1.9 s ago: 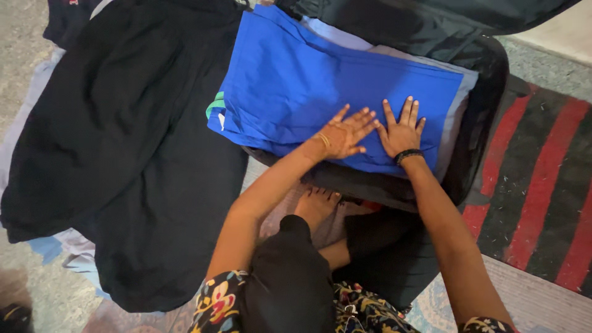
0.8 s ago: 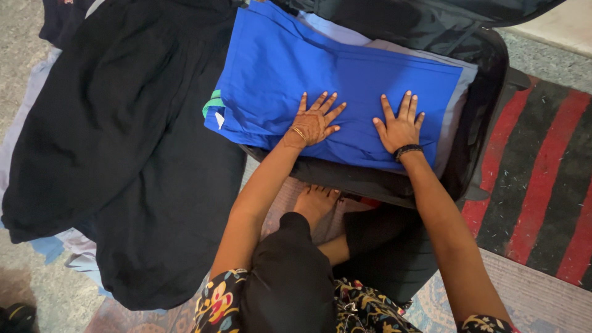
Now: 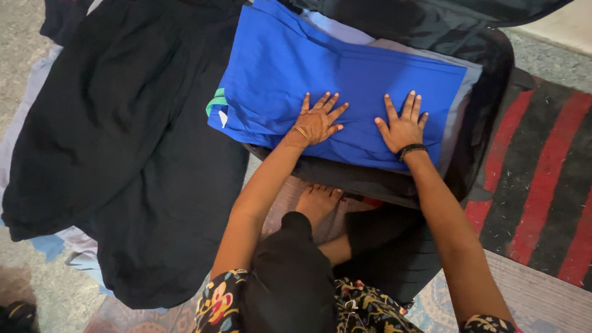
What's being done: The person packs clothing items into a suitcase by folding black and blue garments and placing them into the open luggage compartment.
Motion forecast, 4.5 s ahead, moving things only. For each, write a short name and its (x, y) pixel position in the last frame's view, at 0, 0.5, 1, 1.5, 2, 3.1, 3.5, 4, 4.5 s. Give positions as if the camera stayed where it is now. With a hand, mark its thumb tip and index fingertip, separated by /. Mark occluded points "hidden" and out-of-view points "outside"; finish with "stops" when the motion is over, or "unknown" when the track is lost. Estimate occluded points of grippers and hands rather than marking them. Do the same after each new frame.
blue garment with green drawstring: (338, 91) (338, 91) (338, 91) (338, 91) (338, 91) (334, 96) (353, 100) (356, 102) (348, 102)
left hand: (340, 127)/(346, 105) (337, 121)/(341, 104) (337, 121)/(340, 104) (337, 121)/(341, 104) (335, 123)/(339, 106) (332, 132)/(339, 124) (337, 134)/(339, 128) (325, 115)/(318, 104) (264, 74)/(258, 50)
right hand: (375, 119)/(387, 95) (376, 119)/(387, 96) (376, 119)/(387, 96) (376, 119)/(388, 96) (375, 121)/(387, 96) (426, 116)/(440, 92) (423, 114)/(445, 86) (378, 122)/(387, 100) (390, 115)/(408, 93)

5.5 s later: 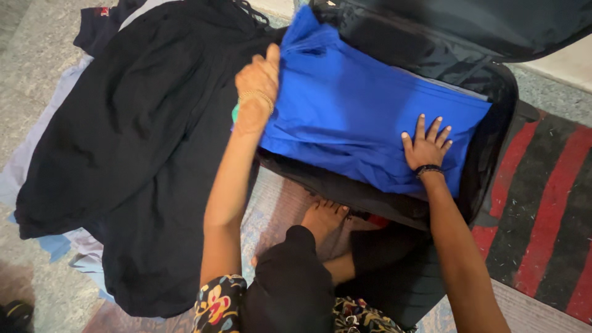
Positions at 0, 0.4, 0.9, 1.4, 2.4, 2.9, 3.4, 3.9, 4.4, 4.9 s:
blue garment with green drawstring: (359, 113) (347, 109) (347, 107) (352, 108) (351, 112) (358, 113) stops
left hand: (270, 62)/(270, 57) (275, 70)/(256, 31) (305, 102)/(304, 73) (289, 94)/(281, 59) (299, 103)/(296, 70) (299, 100)/(287, 66) (285, 85)/(258, 66) (275, 88)/(258, 79) (294, 76)/(296, 71) (281, 88)/(266, 59)
right hand: (403, 133)/(424, 116) (386, 138)/(397, 117) (387, 136)/(398, 116) (388, 136)/(398, 115) (434, 144)/(444, 129) (386, 140)/(403, 115) stops

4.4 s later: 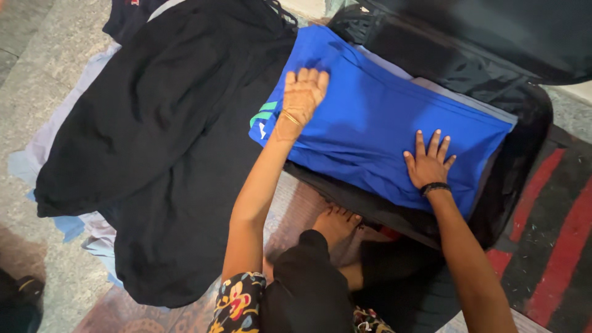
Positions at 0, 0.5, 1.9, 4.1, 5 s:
blue garment with green drawstring: (377, 124) (377, 126) (376, 129) (399, 135) (411, 145)
left hand: (317, 82)/(319, 77) (302, 92)/(290, 63) (325, 98)/(323, 73) (262, 55)/(239, 50) (358, 165)/(363, 136)
right hand: (405, 153)/(420, 132) (403, 153)/(419, 132) (396, 147)/(391, 142) unknown

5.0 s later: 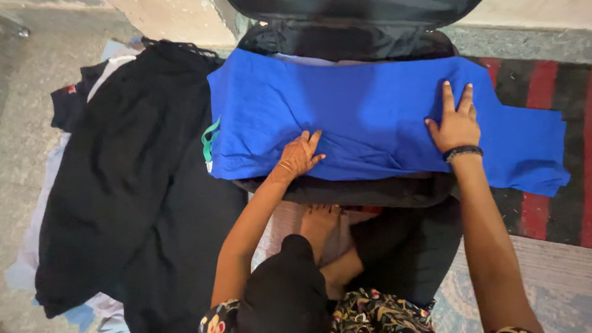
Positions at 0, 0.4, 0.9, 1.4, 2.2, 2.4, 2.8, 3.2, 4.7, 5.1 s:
blue garment with green drawstring: (363, 120) (365, 121) (366, 122) (369, 117) (367, 121) (364, 120) (352, 124) (347, 121) (358, 121) (356, 119)
left hand: (324, 156)/(318, 128) (321, 160)/(316, 141) (335, 184)/(329, 169) (324, 165)/(319, 155) (353, 190)/(367, 165) (352, 190)/(366, 165) (322, 162)/(318, 123) (304, 179)/(308, 140) (297, 176)/(306, 139) (295, 174)/(305, 138)
right hand: (427, 123)/(447, 83) (426, 123)/(436, 90) (425, 123)/(436, 90) (434, 118)/(465, 77) (430, 92)/(452, 64) (431, 93)/(454, 64) (367, 122)/(374, 93) (364, 126)/(362, 103) (373, 109)/(375, 85) (439, 71)/(445, 57)

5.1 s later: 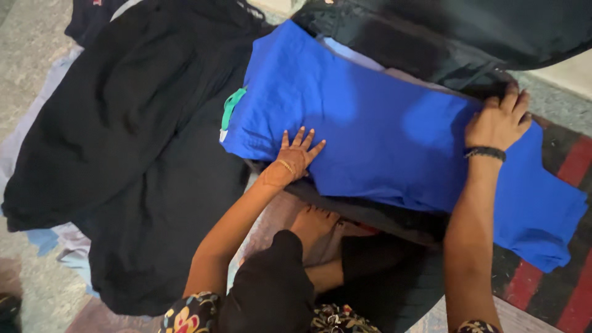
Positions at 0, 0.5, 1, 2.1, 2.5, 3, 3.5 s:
blue garment with green drawstring: (381, 137) (385, 141) (380, 148) (363, 187) (359, 191) (367, 178) (357, 155)
left hand: (303, 173)/(324, 141) (346, 150)/(363, 103) (312, 107)/(310, 109) (217, 243)/(219, 237) (244, 114)/(231, 105) (250, 75)/(251, 77) (329, 76)/(332, 41)
right hand: (479, 114)/(491, 102) (478, 147)/(478, 144) (453, 228)/(458, 228) (378, 329)/(372, 319) (491, 175)/(514, 171) (510, 164)/(532, 163) unknown

